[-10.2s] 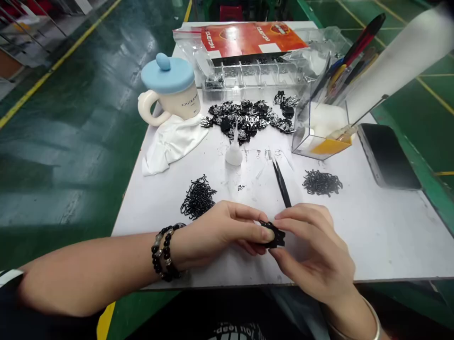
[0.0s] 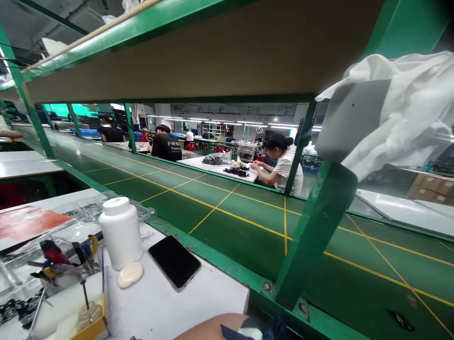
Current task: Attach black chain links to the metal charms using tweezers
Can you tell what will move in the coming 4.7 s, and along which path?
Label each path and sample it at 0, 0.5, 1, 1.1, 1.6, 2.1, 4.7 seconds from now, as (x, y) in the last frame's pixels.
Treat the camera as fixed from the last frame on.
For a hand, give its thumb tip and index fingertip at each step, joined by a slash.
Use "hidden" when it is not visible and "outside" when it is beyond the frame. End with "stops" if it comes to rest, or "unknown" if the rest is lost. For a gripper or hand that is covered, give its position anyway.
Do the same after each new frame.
small white glue bottle: hidden hidden hidden hidden (98, 335) outside outside

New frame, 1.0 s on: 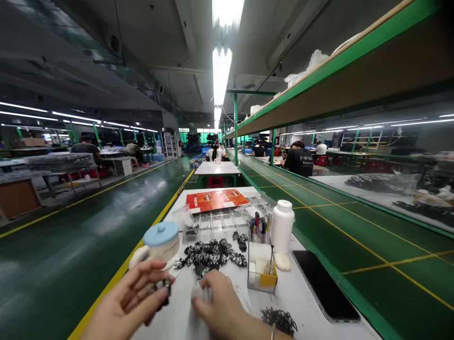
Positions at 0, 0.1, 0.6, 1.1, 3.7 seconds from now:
black and silver metal charm: (163, 291) (192, 320) outside outside outside
small white glue bottle: (198, 295) (209, 288) (289, 278) (296, 339) (293, 323)
left hand: (170, 284)/(158, 269) (198, 310)/(187, 299) outside outside outside
right hand: (195, 302)/(201, 292) (204, 287)/(213, 285) (280, 275)/(288, 290) (277, 337)/(279, 325) (282, 311)/(280, 309)

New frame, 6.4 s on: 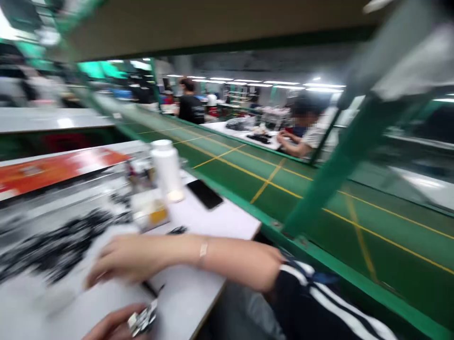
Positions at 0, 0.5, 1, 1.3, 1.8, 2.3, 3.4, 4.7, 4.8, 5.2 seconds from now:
black and silver metal charm: hidden (118, 324) (117, 327) (120, 321) (122, 316) (121, 308) (114, 310) (110, 311) stops
small black chain link: hidden (127, 277) (120, 290) (124, 287) (129, 281) (135, 276) (130, 293) (119, 298) stops

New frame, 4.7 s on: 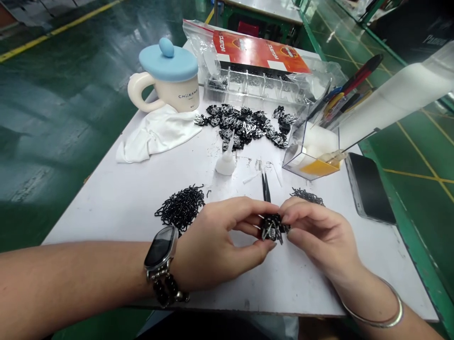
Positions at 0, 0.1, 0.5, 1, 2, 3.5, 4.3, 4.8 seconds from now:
left hand: (270, 246)/(280, 212) (270, 244)/(283, 214) (267, 242)/(277, 213) (268, 241)/(279, 212) (267, 245)/(278, 219) (274, 247)/(274, 216) (278, 247)/(267, 220) (277, 247)/(267, 219)
right hand: (287, 232)/(287, 225) (287, 231)/(286, 225) (287, 234)/(285, 227) (284, 235)/(282, 228) (282, 236)/(280, 232) (281, 228)/(278, 231) stops

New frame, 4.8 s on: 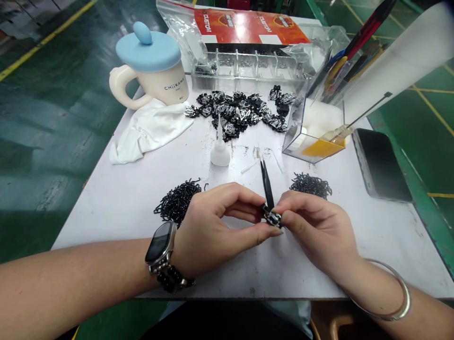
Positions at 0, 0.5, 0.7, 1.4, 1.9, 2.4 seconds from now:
black and silver metal charm: (272, 217) (269, 217) (268, 214) (260, 196) (256, 190) (258, 194)
left hand: (277, 235)/(265, 207) (275, 237)/(266, 209) (274, 229)/(270, 203) (262, 208)/(264, 188) (257, 199)/(257, 171) (260, 202)/(245, 159)
right hand: (278, 216)/(277, 216) (281, 223)/(276, 220) (284, 227)/(273, 216) (275, 233)/(266, 203) (271, 235)/(261, 197) (367, 160)/(405, 116)

